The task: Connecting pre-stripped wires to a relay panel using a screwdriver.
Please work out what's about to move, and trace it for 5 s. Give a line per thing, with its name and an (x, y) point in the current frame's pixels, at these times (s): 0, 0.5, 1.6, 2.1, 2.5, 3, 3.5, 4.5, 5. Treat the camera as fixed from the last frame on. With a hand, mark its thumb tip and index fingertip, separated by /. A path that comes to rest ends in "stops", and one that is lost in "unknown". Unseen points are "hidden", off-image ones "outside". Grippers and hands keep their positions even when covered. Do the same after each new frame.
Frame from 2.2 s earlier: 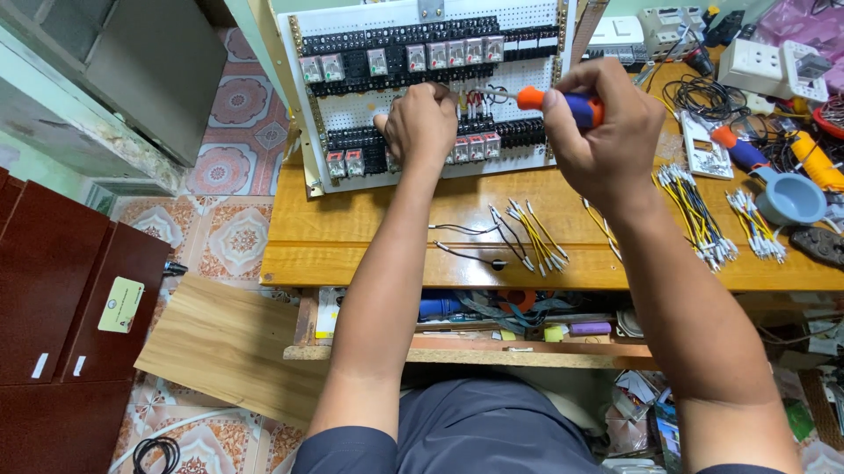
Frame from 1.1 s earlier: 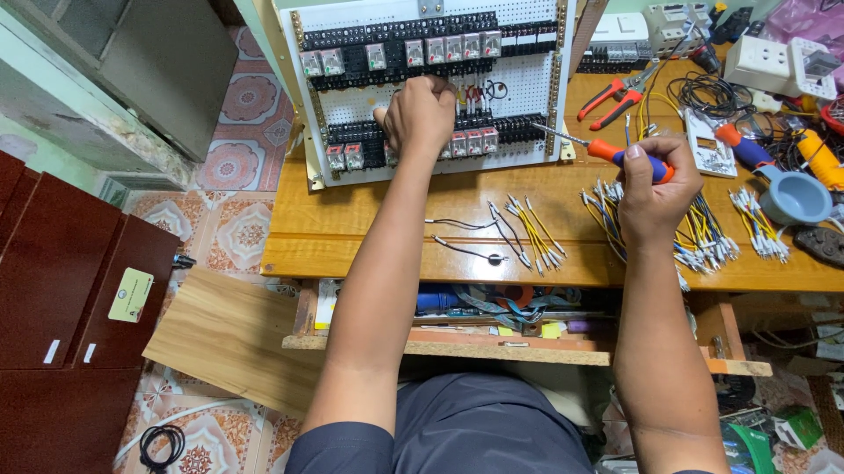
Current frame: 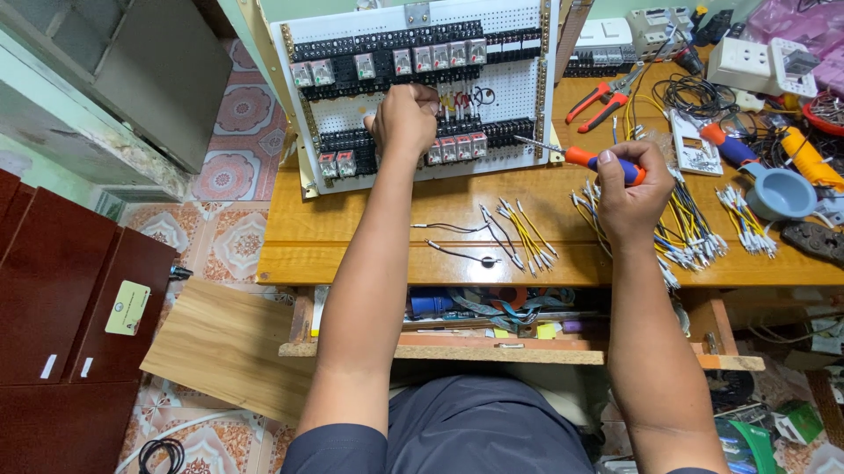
orange and blue screwdriver: (583, 158) (580, 159) (489, 142) (468, 143) (452, 145) (456, 135) stops
left hand: (427, 106)/(442, 104) (444, 108)/(441, 107) stops
right hand: (606, 153)/(611, 158) (602, 153)/(607, 160) (493, 151)/(500, 141) (470, 153)/(475, 147) (437, 158)/(458, 147) (452, 157)/(452, 145) (449, 142)/(455, 126) (449, 157)/(451, 149) (445, 155)/(447, 146)

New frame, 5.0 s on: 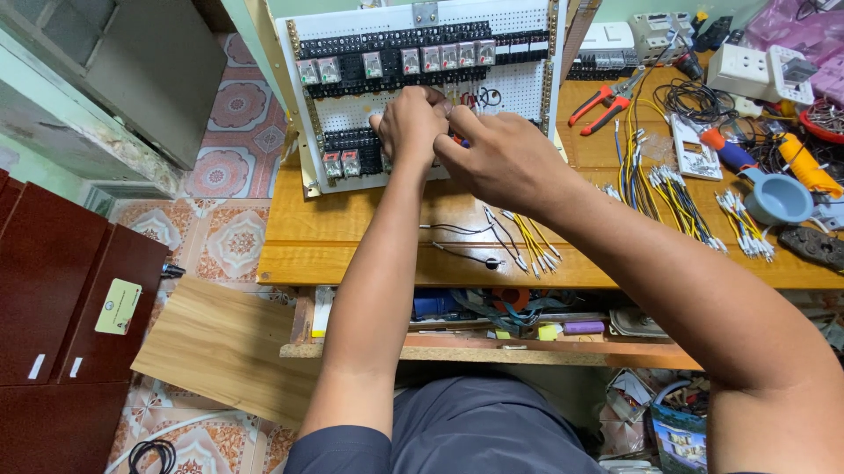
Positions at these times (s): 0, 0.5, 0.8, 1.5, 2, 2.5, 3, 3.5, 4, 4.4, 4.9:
orange and blue screwdriver: (458, 137) (459, 136) (460, 136) (466, 137) (515, 115) (537, 133) (525, 140) (520, 140) (507, 140) (489, 141) (475, 139)
right hand: (452, 155)/(455, 146) (454, 149)/(451, 137) (468, 151)/(441, 133) (468, 152)/(458, 143) (523, 130)/(521, 132) (546, 142)/(549, 144) (535, 149)/(537, 151) (529, 149)/(532, 153) (517, 148)/(518, 153) (495, 152)/(497, 155) (486, 158)/(474, 157)

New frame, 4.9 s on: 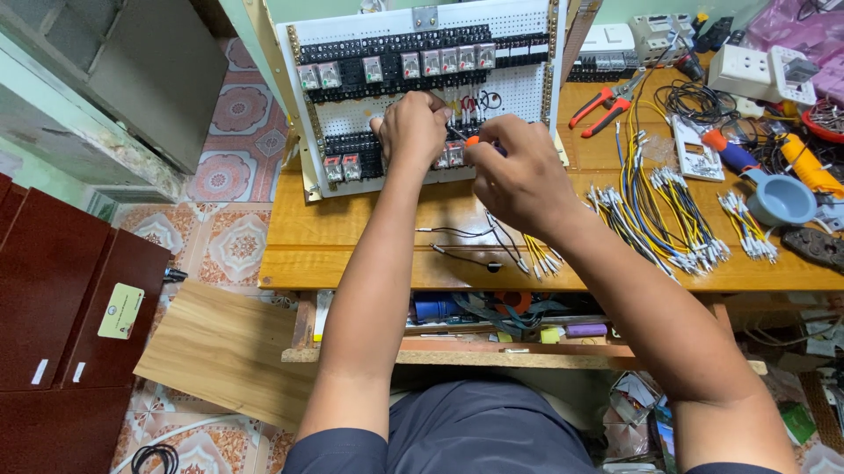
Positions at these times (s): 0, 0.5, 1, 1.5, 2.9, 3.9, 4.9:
orange and blue screwdriver: (475, 142) (470, 135) (463, 132) (453, 140) (453, 136) (541, 156) (575, 161)
right hand: (485, 160)/(473, 160) (473, 152)/(458, 133) (462, 151)/(445, 124) (452, 155)/(449, 115) (463, 154)/(442, 125) (559, 148)/(573, 131) (609, 152)/(620, 141)

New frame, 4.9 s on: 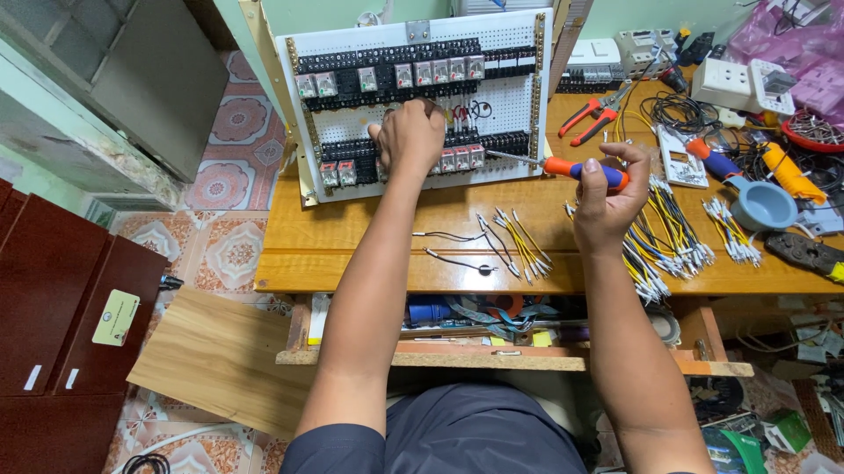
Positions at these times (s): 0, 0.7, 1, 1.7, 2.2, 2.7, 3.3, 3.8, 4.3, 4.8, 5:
orange and blue screwdriver: (563, 167) (562, 167) (562, 168) (560, 168) (561, 167) (562, 168) (562, 167) (562, 167) (560, 167) (580, 159) (581, 162)
right hand: (595, 159)/(606, 148) (594, 157)/(604, 147) (595, 156)/(603, 148) (591, 158)/(599, 151) (593, 156)/(600, 149) (595, 156)/(603, 149) (593, 157)/(601, 150) (595, 157)/(603, 150) (593, 157)/(601, 150) (616, 150)/(616, 146) (618, 148)/(618, 145)

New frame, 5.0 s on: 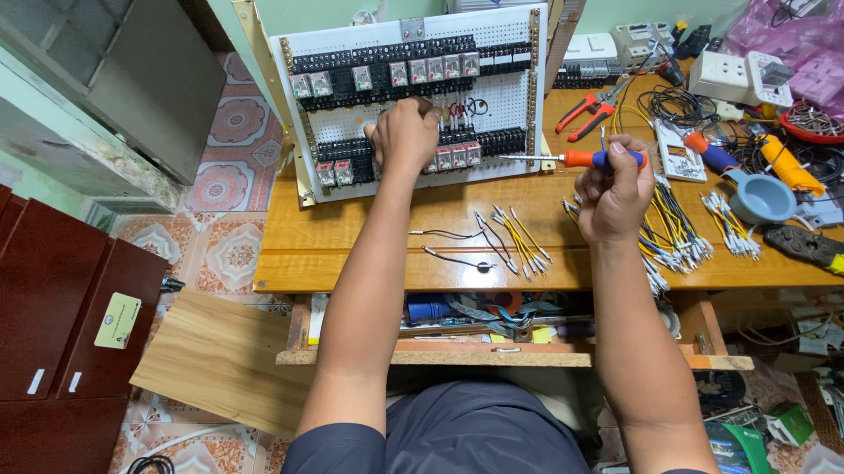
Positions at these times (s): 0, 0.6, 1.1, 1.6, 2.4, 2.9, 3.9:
orange and blue screwdriver: (578, 158) (576, 159) (575, 160) (575, 160) (574, 161) (594, 187) (534, 213)
left hand: (432, 115)/(433, 117) (434, 116)/(435, 118) (436, 115)/(435, 115) (432, 117)/(432, 116) (433, 116)/(434, 116) (431, 118)/(432, 116) (467, 172)/(470, 179)
right hand: (615, 143)/(614, 140) (611, 144)/(607, 144) (611, 144)/(605, 146) (611, 144)/(602, 147) (610, 144)/(601, 148) (645, 135)/(612, 154) (536, 234)/(540, 222)

